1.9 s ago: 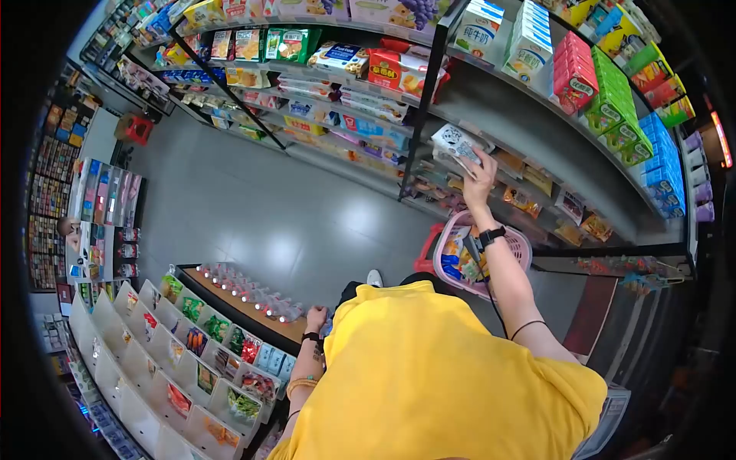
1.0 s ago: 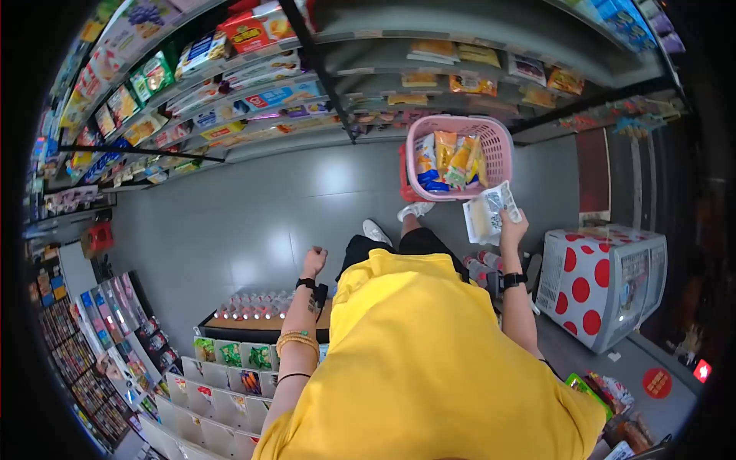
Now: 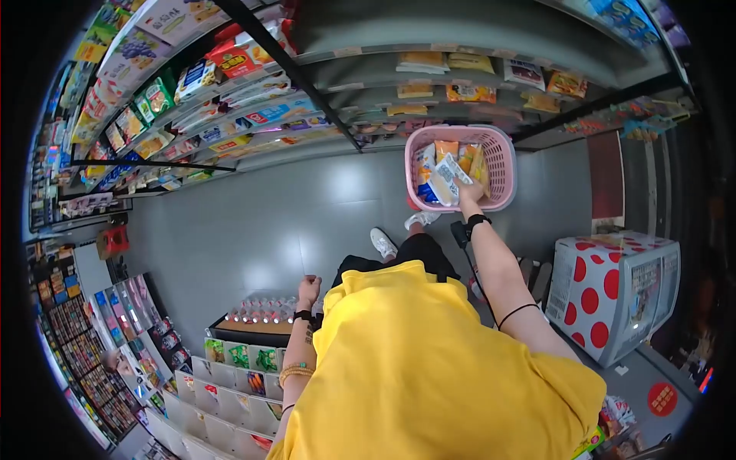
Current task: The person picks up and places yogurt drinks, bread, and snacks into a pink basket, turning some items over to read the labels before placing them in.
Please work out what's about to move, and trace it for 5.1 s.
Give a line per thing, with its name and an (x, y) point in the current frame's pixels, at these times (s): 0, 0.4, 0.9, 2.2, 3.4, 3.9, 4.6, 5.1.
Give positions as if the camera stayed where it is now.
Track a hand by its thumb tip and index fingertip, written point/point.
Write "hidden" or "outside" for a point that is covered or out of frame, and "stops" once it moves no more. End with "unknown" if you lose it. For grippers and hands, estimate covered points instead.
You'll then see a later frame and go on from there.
white bread packets with black print: (450, 179) (445, 160) (454, 157) stops
clear packets of orange toast: (422, 61) (422, 61) (422, 61) (422, 61) (428, 80) (452, 168) (425, 170) (425, 170)
left hand: (319, 278)/(314, 277) (320, 277)/(315, 277) (325, 264)/(320, 262) (341, 274)/(336, 276) (342, 278)/(339, 280) (332, 263)/(328, 263) (333, 279)/(330, 281) (335, 267)/(332, 269)
right hand: (455, 178)/(461, 177) (465, 156)/(469, 155) outside (438, 65)/(454, 75) (452, 93)/(445, 87) (472, 174)/(467, 165) (449, 192)/(451, 188) (464, 229)/(467, 227)

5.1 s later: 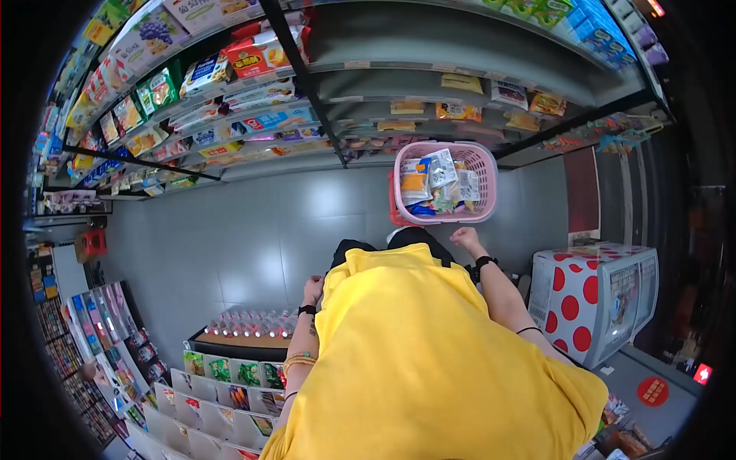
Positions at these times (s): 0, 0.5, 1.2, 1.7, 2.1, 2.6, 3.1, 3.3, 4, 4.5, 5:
yellow cake packet: (461, 82) (461, 82) (461, 82) (458, 83) (458, 96) (436, 189) (418, 168) stops
left hand: (324, 277)/(320, 279) (324, 272)/(323, 273) (327, 295)/(326, 301) (343, 309)/(339, 312) (338, 308)/(334, 311) (331, 295)/(329, 293) (326, 295)/(315, 293) (327, 293)/(317, 294) (327, 266)/(314, 264) (336, 292)/(330, 294) (366, 293)/(359, 295)
right hand: (450, 239)/(453, 237) (458, 267)/(455, 266) (483, 115)/(486, 104) (474, 89)/(480, 80) (474, 103)/(478, 100) (447, 187)/(450, 182) (449, 209)/(451, 202) (456, 231)/(458, 225) (464, 301)/(463, 299) (506, 189)/(504, 184) (528, 105)/(530, 104)

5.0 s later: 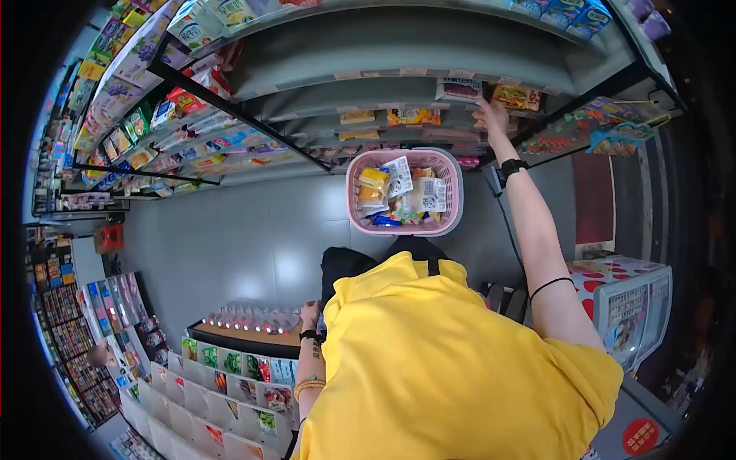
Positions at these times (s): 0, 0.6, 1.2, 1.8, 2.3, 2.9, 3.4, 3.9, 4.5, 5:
white and blue blueberry bread packets: (459, 90) (454, 95) (460, 104) (429, 143) (410, 189) (395, 172) stops
left hand: (318, 300)/(315, 301) (326, 293)/(324, 295) (321, 283)/(319, 285) (321, 290)/(319, 292) (325, 301)/(324, 304) (317, 297)/(315, 299) (312, 294)/(307, 294) (318, 290)/(314, 294) (333, 289)/(331, 290) (343, 304)/(341, 307)
right hand: (481, 100)/(489, 99) (474, 106)/(473, 103) (476, 105)/(473, 107) (445, 144)/(436, 144) (416, 183)/(418, 184) (397, 170)/(406, 167) (404, 168)/(408, 162) (434, 165)/(437, 165) (526, 86)/(542, 88) (522, 81)/(523, 81)

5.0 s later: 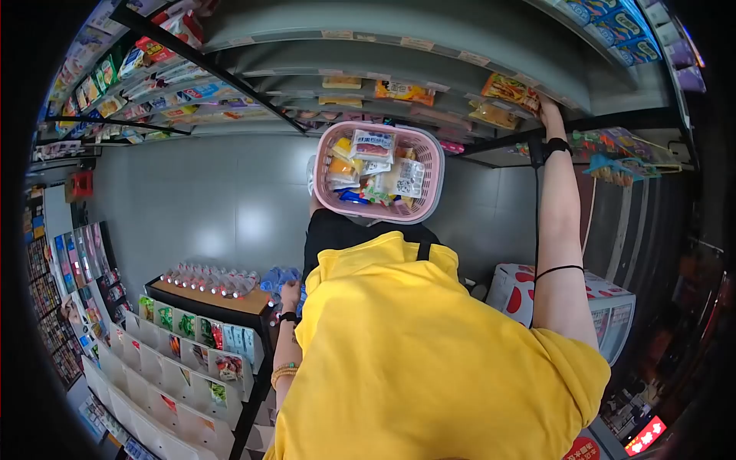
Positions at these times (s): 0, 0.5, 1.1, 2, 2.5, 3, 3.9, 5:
orange snack bags marked 65: (511, 92) (502, 89) (495, 107) (404, 169) (403, 174) (409, 166) stops
left hand: (299, 281)/(296, 283) (299, 274)/(296, 276) (300, 271)/(297, 272) (296, 275)/(293, 276) (296, 271)/(293, 272) (323, 273)/(323, 274) (328, 275)/(329, 277) (312, 271)/(312, 272)
right hand: (534, 82)/(535, 82) (528, 79)/(528, 78) (510, 105)/(515, 93) (403, 181)/(429, 149) (420, 183)/(433, 164) (468, 131)/(481, 118) (493, 56)/(505, 40) (482, 56)/(494, 44)

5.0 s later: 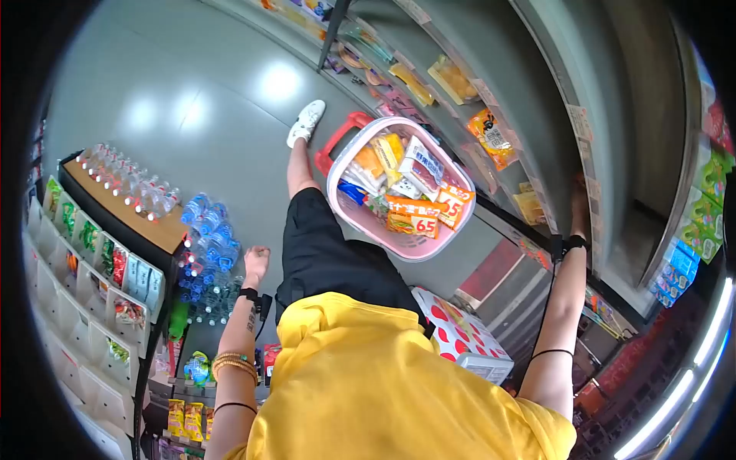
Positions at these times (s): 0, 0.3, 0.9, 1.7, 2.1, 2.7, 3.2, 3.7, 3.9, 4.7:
orange snack bags marked 65: hidden hidden hidden (561, 198) (441, 245) (419, 215) (409, 213) (419, 227) (411, 228) (411, 229)
left hand: (266, 250)/(264, 249) (254, 251)/(251, 251) (242, 245)/(238, 244) (237, 254)/(232, 253) (248, 231)/(242, 226) (242, 243)/(236, 240) (236, 237)/(230, 234) (251, 234)/(244, 228) (264, 222)/(258, 210) (466, 97)/(465, 68)
right hand: (573, 176)/(585, 173) (571, 178)/(582, 173) (569, 185)/(576, 182) (558, 218)/(579, 210) (450, 280)/(477, 249) (427, 248)/(456, 222) (420, 250)/(445, 228) (446, 257)/(459, 241) (439, 263)/(452, 244) (347, 321)/(353, 317)

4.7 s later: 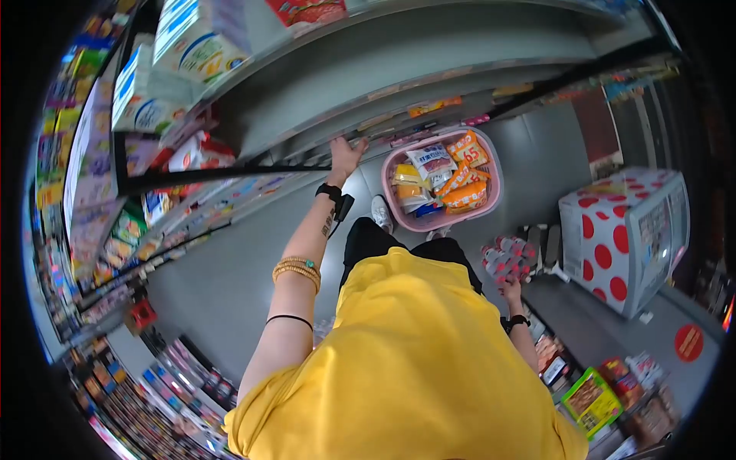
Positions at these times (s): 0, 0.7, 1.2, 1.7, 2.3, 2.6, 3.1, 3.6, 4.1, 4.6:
cream bags of small bread rolls: hidden hidden hidden hidden (378, 124) (380, 126) (384, 125) (383, 136) (406, 186) (501, 256)
left hand: (368, 138)/(352, 126) (328, 128)/(338, 120) (340, 127)/(351, 122) (350, 128)/(355, 127) (365, 123)/(364, 122) (369, 125)/(366, 121) (375, 134)/(371, 127) (368, 149)/(369, 143) (386, 183)/(393, 177) (503, 209)/(505, 202)
right hand: (501, 282)/(505, 275) (451, 321)/(456, 314) (450, 318)/(455, 314) (451, 313)/(456, 307) (450, 304)/(454, 298) (449, 296)/(454, 291) (454, 289)/(458, 283) (460, 279)/(465, 274) (479, 253)/(481, 244) (543, 224)/(496, 198)

